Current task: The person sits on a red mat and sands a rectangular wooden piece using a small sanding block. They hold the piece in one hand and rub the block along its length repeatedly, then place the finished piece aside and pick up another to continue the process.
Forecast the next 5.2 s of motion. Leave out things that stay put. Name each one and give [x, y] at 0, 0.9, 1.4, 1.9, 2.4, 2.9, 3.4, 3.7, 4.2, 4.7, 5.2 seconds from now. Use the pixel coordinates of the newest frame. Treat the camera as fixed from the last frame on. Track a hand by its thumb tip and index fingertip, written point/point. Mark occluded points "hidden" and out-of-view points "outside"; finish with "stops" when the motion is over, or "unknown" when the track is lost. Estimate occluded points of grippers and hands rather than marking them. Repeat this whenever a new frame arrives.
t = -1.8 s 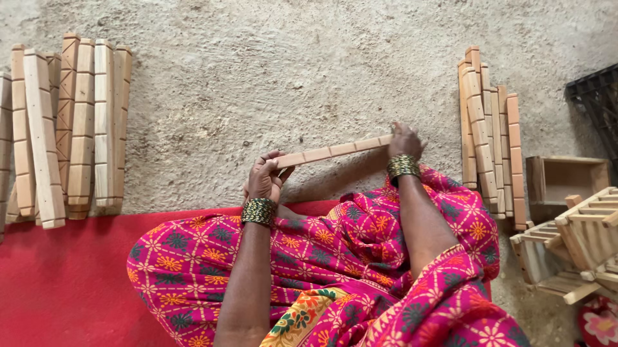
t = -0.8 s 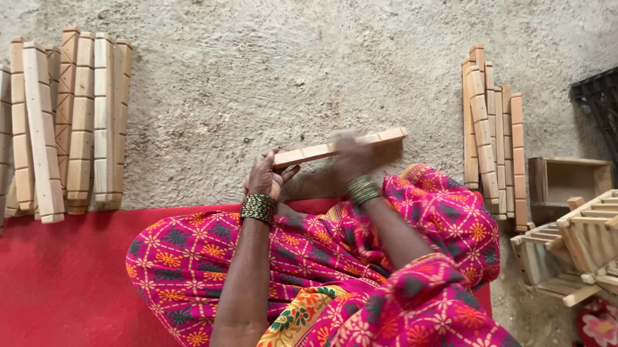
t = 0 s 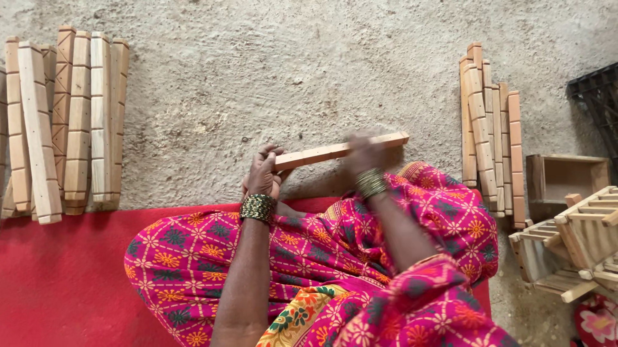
grooved wooden stick: [341, 150] [332, 133] [334, 134] [331, 137] [333, 135] [332, 144] [339, 142] stops
small brown sanding piece: [359, 140] [291, 150] [383, 107] [387, 112] [304, 141] [382, 116] [278, 155] [386, 124] [361, 127] [291, 148] [394, 117]
left hand: [272, 153]/[272, 146] [266, 154]/[268, 147] [281, 159]/[275, 147] [274, 155]/[272, 147] [264, 152]/[269, 149] [264, 148]/[268, 158] [266, 151]/[267, 145] [281, 163]/[277, 147] [278, 157]/[274, 147] [275, 150]/[277, 150] [278, 157]/[276, 150]
right hand: [353, 142]/[350, 141] [301, 159]/[287, 154] [373, 109]/[379, 101] [391, 114]/[384, 104] [304, 154]/[299, 143] [378, 114]/[380, 115] [273, 177]/[269, 163] [377, 117]/[386, 115] [358, 124]/[359, 128] [281, 181]/[284, 158] [396, 121]/[392, 110]

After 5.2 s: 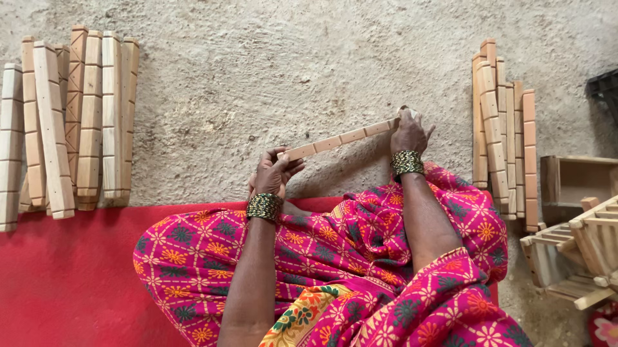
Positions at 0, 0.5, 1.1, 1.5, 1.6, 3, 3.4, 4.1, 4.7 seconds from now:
grooved wooden stick: [348, 138] [351, 140] [354, 147] [354, 152] [355, 153] [346, 144] [347, 138] stops
small brown sanding piece: [404, 116] [353, 136] [417, 124] [305, 152] [310, 150] [351, 137] [385, 121] [360, 128] [338, 133]
left hand: [285, 155]/[283, 148] [285, 153]/[282, 146] [294, 170]/[293, 151] [288, 159]/[286, 149] [287, 159]/[285, 150] [286, 157]/[283, 145] [283, 149]/[282, 150] stops
right hand: [406, 119]/[401, 108] [350, 135]/[347, 142] [415, 123]/[413, 125] [310, 163]/[302, 156] [311, 162]/[305, 154] [342, 136]/[340, 141] [374, 123]/[374, 117] [353, 122]/[347, 128] [338, 142]/[334, 136]

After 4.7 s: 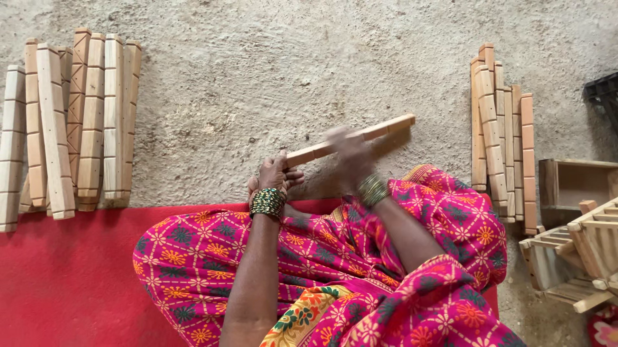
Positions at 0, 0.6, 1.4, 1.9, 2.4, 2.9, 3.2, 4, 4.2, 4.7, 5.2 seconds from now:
grooved wooden stick: [349, 140] [352, 143] [349, 145] [346, 145] [136, 77] [73, 109] stops
grooved wooden stick: [491, 134] [491, 134] [491, 134] [491, 134] [491, 134] [491, 134] [491, 134] [485, 130] [484, 131] [476, 118] [318, 147]
small brown sanding piece: [338, 136] [315, 148] [338, 130] [300, 143] [359, 134] [359, 134] [365, 131] [481, 172] [465, 174] [480, 161] [371, 159]
left hand: [282, 152]/[284, 160] [290, 157]/[287, 151] [280, 145]/[275, 137] [287, 139]/[282, 134] [104, 142]/[103, 145] [70, 177]/[80, 173] [204, 154]/[218, 147] [295, 173]/[296, 164] [293, 174]/[293, 165] [295, 174]/[296, 165] [235, 138]/[256, 135]
right hand: [338, 144]/[333, 139] [327, 152]/[321, 149] [332, 135]/[332, 139] [317, 156]/[301, 147] [362, 131]/[363, 124] [362, 132]/[362, 124] [369, 131]/[370, 124] [488, 165]/[492, 166] [472, 167]/[477, 164] [485, 144]/[486, 151] [363, 164]/[366, 158]

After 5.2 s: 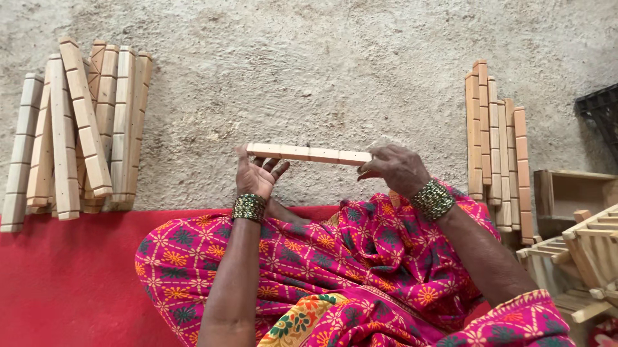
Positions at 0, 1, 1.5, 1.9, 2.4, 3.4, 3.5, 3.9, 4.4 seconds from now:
grooved wooden stick: [318, 155] [336, 147] stops
small brown sanding piece: [370, 168] [400, 136] [406, 138] [399, 134] [276, 154] [396, 128] [381, 130] [313, 151] [374, 136]
left hand: [237, 147]/[258, 144] [260, 154]/[269, 153] [259, 156]/[270, 154] [259, 156]/[270, 154] [261, 156]/[276, 154] [275, 158]/[270, 152] [275, 158]/[271, 153] [271, 158]/[269, 155] [269, 156]/[269, 153]
right hand: [362, 173]/[365, 168] [404, 139]/[400, 139] [345, 136]/[339, 129] [401, 136]/[400, 132] [270, 169]/[263, 155] [395, 129]/[395, 125] [375, 134]/[374, 128] [320, 155]/[304, 150] [366, 135]/[364, 137]

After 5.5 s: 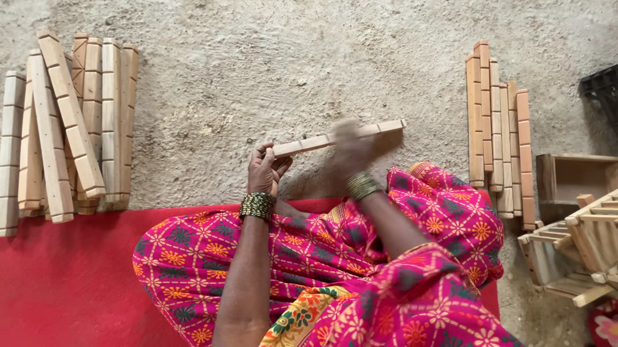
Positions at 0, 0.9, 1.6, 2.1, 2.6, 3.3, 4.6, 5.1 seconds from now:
small brown sanding piece: [345, 129] [387, 116] [282, 143] [345, 134] [328, 135] [385, 123] [280, 143] [390, 121]
right hand: [346, 134]/[341, 128] [390, 117]/[396, 106] [292, 156]/[281, 145] [350, 133]/[349, 137] [327, 142]/[325, 137] [379, 124]/[377, 122] [286, 164]/[275, 149] [386, 118]/[394, 113]

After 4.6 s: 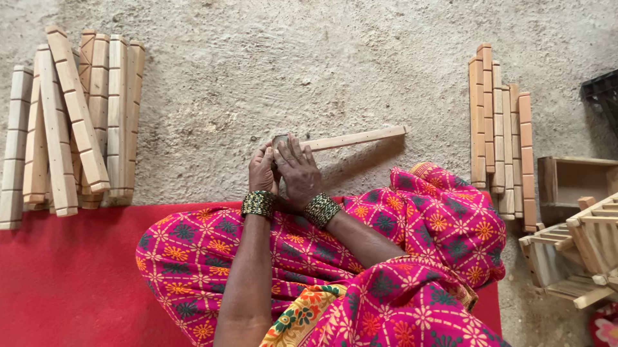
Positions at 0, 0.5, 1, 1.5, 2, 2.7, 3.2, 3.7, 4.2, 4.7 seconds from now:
small brown sanding piece: [283, 143] [392, 122] [356, 126] [296, 144] [311, 138] [311, 137] [393, 120] [286, 146] [340, 139] [380, 127]
left hand: [270, 144]/[273, 137] [273, 145]/[274, 140] [273, 148]/[273, 142] [273, 150]/[273, 143] [276, 148]/[277, 143] [277, 148]/[277, 143] [274, 147]/[275, 143] [272, 147]/[273, 145] [281, 161]/[274, 144] [280, 162]/[272, 142]
right hand: [288, 163]/[278, 148] [388, 119]/[397, 115] [356, 128]/[358, 124] [306, 158]/[297, 149] [324, 146]/[327, 147] [317, 137]/[316, 134] [397, 122]/[398, 126] [294, 169]/[297, 146] [344, 141]/[338, 136] [385, 130]/[378, 129]

